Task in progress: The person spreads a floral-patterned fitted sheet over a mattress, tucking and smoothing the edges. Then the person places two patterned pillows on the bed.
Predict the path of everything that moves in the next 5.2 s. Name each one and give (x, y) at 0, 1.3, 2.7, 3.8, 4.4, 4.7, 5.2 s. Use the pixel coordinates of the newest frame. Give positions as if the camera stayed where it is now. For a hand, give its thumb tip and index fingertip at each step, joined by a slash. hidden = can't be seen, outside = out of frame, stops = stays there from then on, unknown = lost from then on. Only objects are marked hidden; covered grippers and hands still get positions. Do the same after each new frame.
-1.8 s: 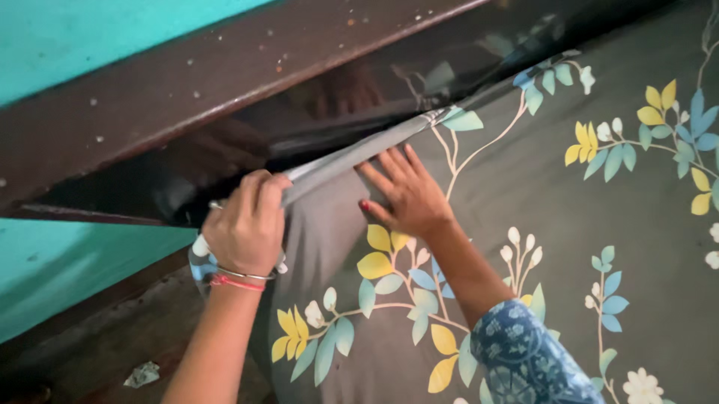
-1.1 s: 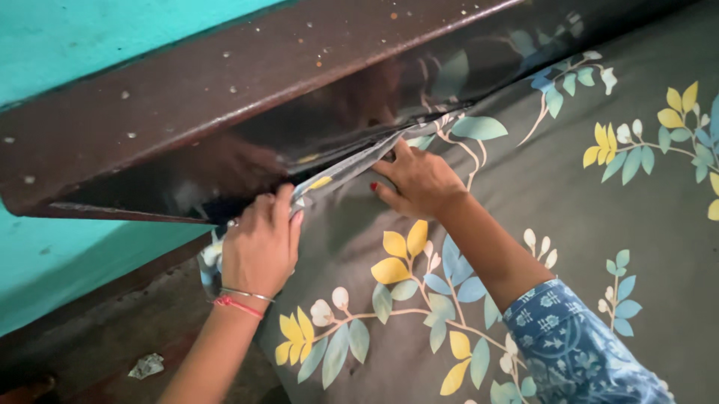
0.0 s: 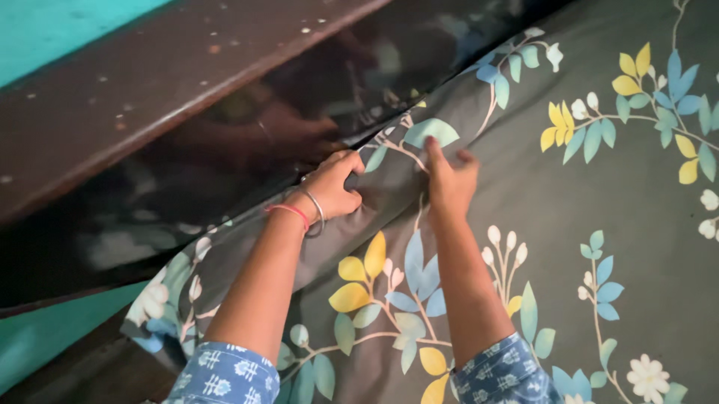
gray floral bedsheet: (550, 219) (571, 210) (594, 253) outside outside outside outside
left hand: (356, 196)/(359, 169) (370, 134)/(373, 133) (276, 249)/(245, 204) (290, 138)/(266, 104) (265, 62)/(240, 33) (242, 91)/(238, 36) (189, 42)/(210, 41)
right hand: (426, 139)/(456, 148) (435, 161)/(437, 152) (285, 307)/(285, 248) (265, 224)/(299, 156) (217, 209)/(303, 132) (250, 214)/(329, 145) (180, 169)/(248, 96)

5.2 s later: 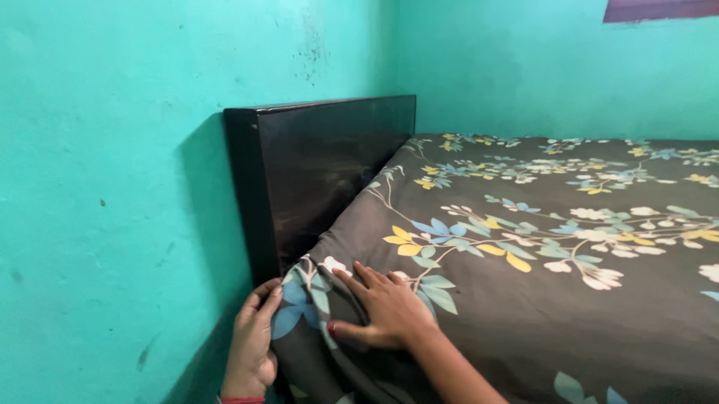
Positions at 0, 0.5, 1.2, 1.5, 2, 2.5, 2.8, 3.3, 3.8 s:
gray floral bedsheet: (534, 230) (523, 236) (520, 240) (518, 227) (515, 232) (526, 226) (512, 227) (531, 221) (553, 215)
left hand: (272, 290)/(278, 285) (267, 324)/(258, 320) (269, 328)/(268, 325) (313, 355)/(301, 330) (355, 300)/(342, 282) (348, 266)/(342, 244) (324, 301)/(316, 295) (341, 285)/(331, 265) (332, 309)/(327, 306)
right hand: (331, 333)/(338, 267) (301, 328)/(334, 257) (290, 344)/(324, 262) (314, 321)/(331, 255) (340, 265)/(338, 209) (338, 286)/(321, 217) (334, 279)/(322, 218) (325, 298)/(307, 232) (330, 296)/(312, 232)

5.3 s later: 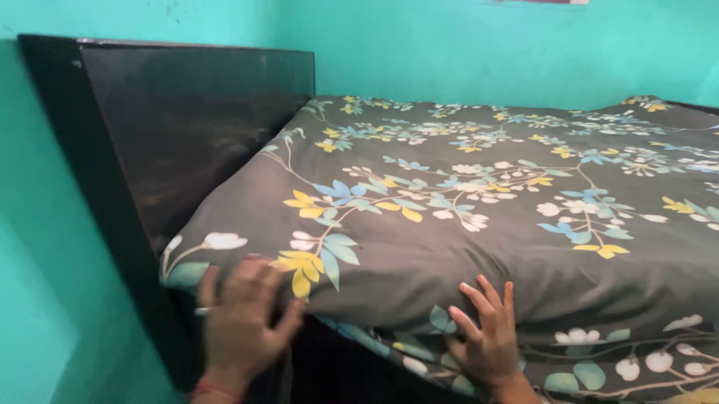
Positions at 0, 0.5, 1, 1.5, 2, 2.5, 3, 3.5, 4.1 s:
gray floral bedsheet: (483, 185) (471, 190) (468, 193) (467, 190) (458, 184) (459, 175) (448, 177) (442, 185) (439, 185)
left hand: (296, 305)/(278, 273) (376, 351)/(381, 332) (375, 317)/(381, 271) (361, 238)/(367, 231) (367, 213)/(370, 204) (374, 212)/(377, 210) (359, 248)/(369, 233) (289, 240)/(276, 236) (229, 221)/(216, 232)
right hand: (442, 329)/(453, 304) (417, 351)/(409, 331) (422, 355)/(392, 325) (348, 361)/(342, 314) (391, 254)/(389, 250) (392, 276)/(381, 265) (376, 305)/(382, 300) (406, 278)/(415, 270) (348, 287)/(380, 281)

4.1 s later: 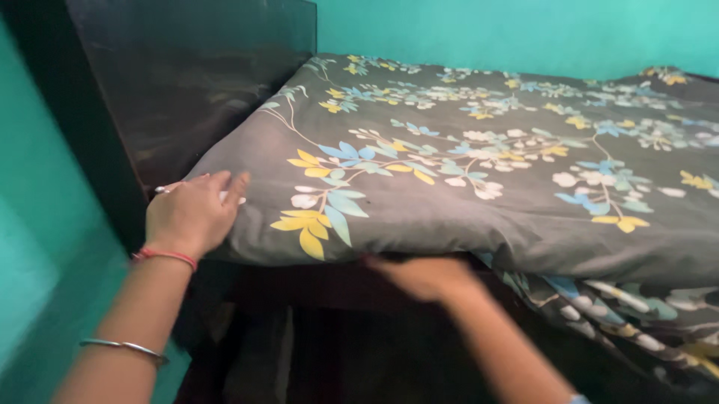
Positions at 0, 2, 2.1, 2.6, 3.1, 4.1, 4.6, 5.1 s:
gray floral bedsheet: (472, 146) (603, 147) (618, 147) (661, 149) (665, 151) (625, 145) (635, 151) (644, 156)
left hand: (244, 184)/(227, 197) (304, 199)/(285, 187) (350, 199)/(329, 186) (565, 254)/(560, 214) (559, 246)/(549, 212) (535, 234)/(517, 202) (531, 240)/(517, 210) (577, 294)/(585, 273)
right hand: (374, 254)/(401, 246) (644, 264)/(630, 225) (637, 263)/(625, 223) (624, 255)/(637, 227) (645, 245)/(652, 235) (597, 250)/(609, 244) (625, 274)/(640, 268) (635, 280)/(631, 282)

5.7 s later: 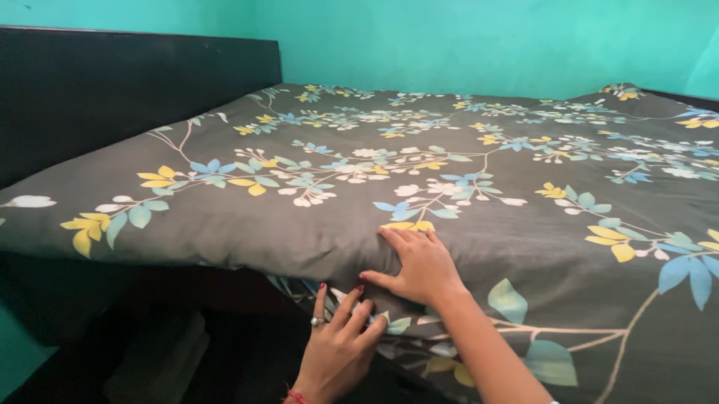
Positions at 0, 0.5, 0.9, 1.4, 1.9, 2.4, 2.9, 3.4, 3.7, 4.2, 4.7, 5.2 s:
gray floral bedsheet: (427, 168) (417, 171) (396, 167) (413, 156) (404, 154) (394, 152) (418, 153) (482, 171) (526, 171) (578, 182) (589, 181) (542, 169)
left hand: (372, 337)/(378, 319) (319, 332)/(335, 289) (294, 297)/(307, 268) (396, 237)/(394, 216) (363, 254)/(354, 263) (398, 259)/(389, 266) (386, 224)/(371, 202) (398, 229)/(375, 206) (387, 231)/(361, 210) (588, 310)/(579, 265) (576, 285)/(575, 280) (548, 283)/(541, 269)
right hand: (366, 274)/(383, 229) (393, 245)/(383, 216) (384, 232)/(368, 198) (381, 243)/(377, 206) (401, 255)/(397, 217) (444, 258)/(406, 211) (449, 258)/(414, 227) (556, 272)/(561, 231) (623, 277)/(623, 236) (640, 270)/(639, 256) (646, 260)/(652, 259) (547, 268)/(554, 222)

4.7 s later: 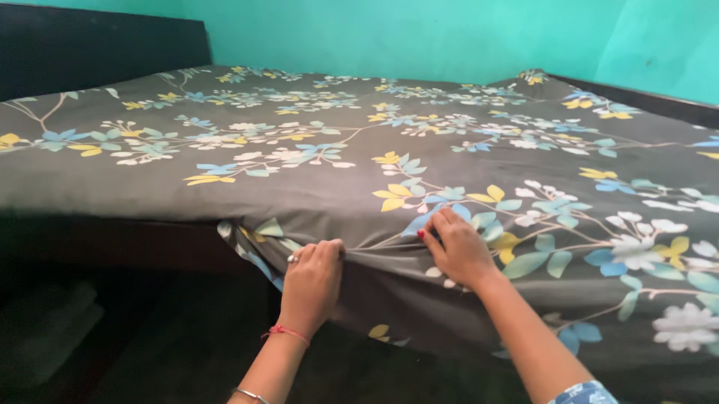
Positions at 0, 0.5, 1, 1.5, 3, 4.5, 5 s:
gray floral bedsheet: (359, 157) (327, 147) (320, 139) (330, 136) (359, 134) (420, 140) (416, 129)
left hand: (340, 261)/(339, 256) (320, 260)/(313, 247) (297, 278)/(292, 245) (270, 257)/(278, 227) (423, 215)/(413, 196) (411, 222)/(383, 184) (408, 195)/(384, 192)
right hand: (421, 233)/(430, 232) (340, 246)/(356, 201) (356, 230)/(350, 201) (370, 206)/(361, 182) (404, 200)/(371, 175) (510, 222)/(488, 190) (524, 222)/(486, 186)

